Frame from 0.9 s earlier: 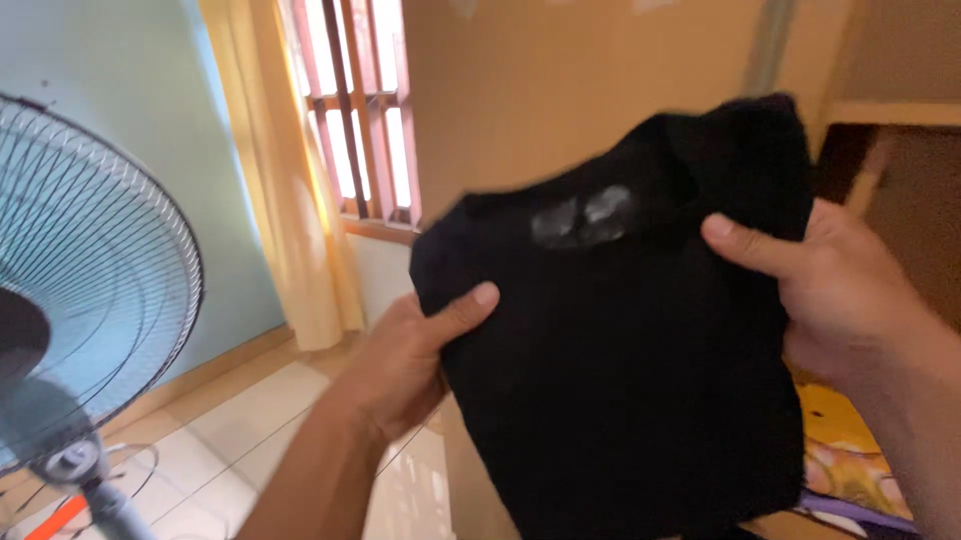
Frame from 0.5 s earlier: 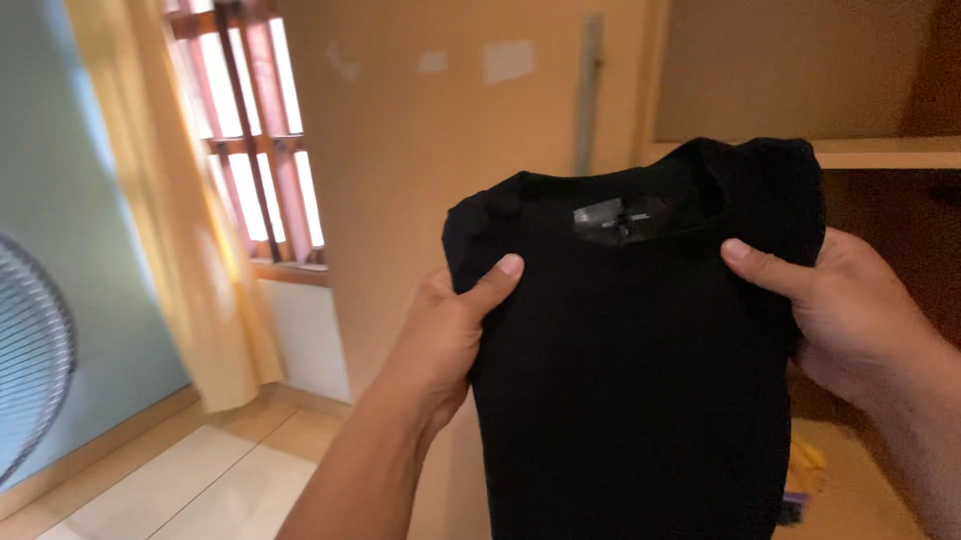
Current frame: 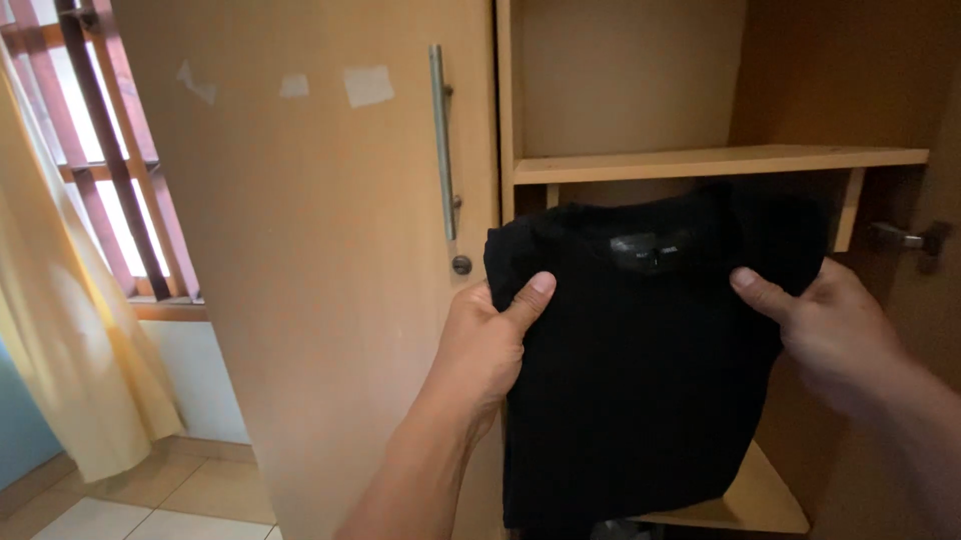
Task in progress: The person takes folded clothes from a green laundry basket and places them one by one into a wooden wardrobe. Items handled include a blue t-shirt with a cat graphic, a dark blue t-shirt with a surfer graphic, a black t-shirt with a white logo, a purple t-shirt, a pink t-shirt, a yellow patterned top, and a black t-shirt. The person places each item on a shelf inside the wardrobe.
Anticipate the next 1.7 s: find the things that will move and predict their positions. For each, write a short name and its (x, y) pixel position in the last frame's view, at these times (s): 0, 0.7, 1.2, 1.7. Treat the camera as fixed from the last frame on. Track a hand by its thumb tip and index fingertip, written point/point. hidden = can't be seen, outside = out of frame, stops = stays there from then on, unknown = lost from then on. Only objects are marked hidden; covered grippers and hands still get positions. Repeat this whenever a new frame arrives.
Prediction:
folded black t-shirt: (638, 357) (679, 376) (690, 385) (660, 476)
left hand: (551, 275)/(551, 294) (589, 275)/(593, 280) (604, 294)/(607, 302) (582, 388)/(577, 394)
right hand: (738, 278)/(750, 273) (777, 287)/(774, 273) (784, 316)/(777, 311) (717, 406)/(715, 398)

